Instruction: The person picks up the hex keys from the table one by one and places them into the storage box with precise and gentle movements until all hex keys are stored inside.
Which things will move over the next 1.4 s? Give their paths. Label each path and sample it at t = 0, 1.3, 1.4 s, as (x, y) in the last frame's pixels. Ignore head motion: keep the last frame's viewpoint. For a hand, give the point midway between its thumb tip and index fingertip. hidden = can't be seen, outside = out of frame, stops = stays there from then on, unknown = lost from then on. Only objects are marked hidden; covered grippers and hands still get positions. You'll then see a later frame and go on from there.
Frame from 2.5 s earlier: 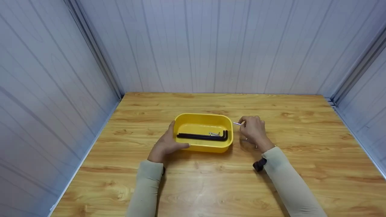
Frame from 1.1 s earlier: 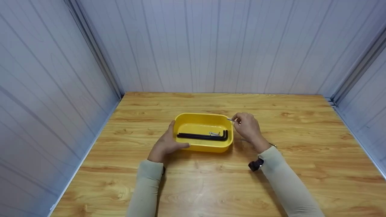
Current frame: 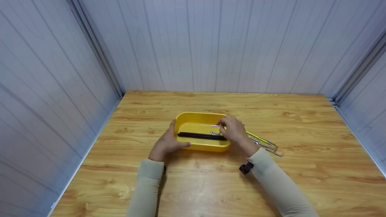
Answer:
right hand: (217, 125) (211, 130) (211, 130)

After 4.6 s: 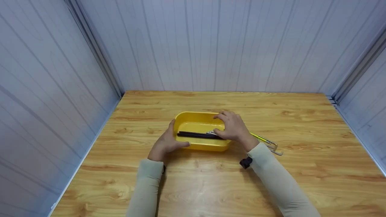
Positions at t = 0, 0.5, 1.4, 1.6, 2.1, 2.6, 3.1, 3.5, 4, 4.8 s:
long yellow hex key: (257, 137) (257, 137) (257, 137) (257, 137) (244, 130) (244, 130) (243, 130) (241, 131) (238, 129) (235, 123)
right hand: (212, 123) (221, 118) (238, 123) (239, 124) (240, 127) (240, 129) (241, 129) (241, 130) (236, 128) (236, 122)

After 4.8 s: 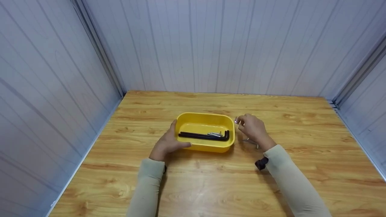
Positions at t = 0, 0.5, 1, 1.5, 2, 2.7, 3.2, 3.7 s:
long yellow hex key: (239, 124) (232, 120) (223, 121) (216, 124) (210, 127) (201, 130) (200, 133) (201, 134)
right hand: (237, 124) (228, 121) (219, 121) (211, 124) (204, 126) (196, 130) stops

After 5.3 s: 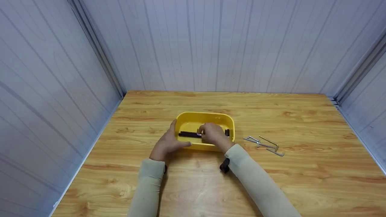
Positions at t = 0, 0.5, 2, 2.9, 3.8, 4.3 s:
right hand: (198, 133) (199, 134) (198, 133) (196, 129) (202, 129) (207, 127)

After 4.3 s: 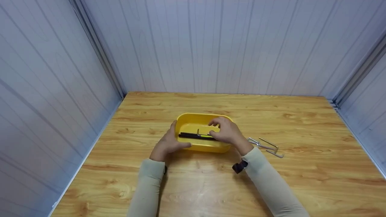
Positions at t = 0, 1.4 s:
right hand: (207, 128) (231, 125)

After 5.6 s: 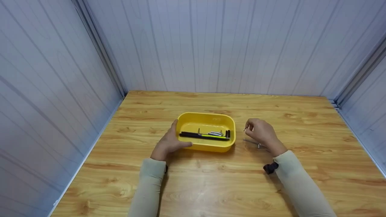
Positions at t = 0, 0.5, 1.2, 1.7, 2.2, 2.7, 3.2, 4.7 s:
small silver hex key: (247, 129) (242, 127) (235, 126) (227, 127) (219, 131) (214, 134) (211, 136) hidden
right hand: (245, 129) (240, 127) (232, 126) (224, 127) (215, 131) (209, 134) (208, 138) (210, 142)

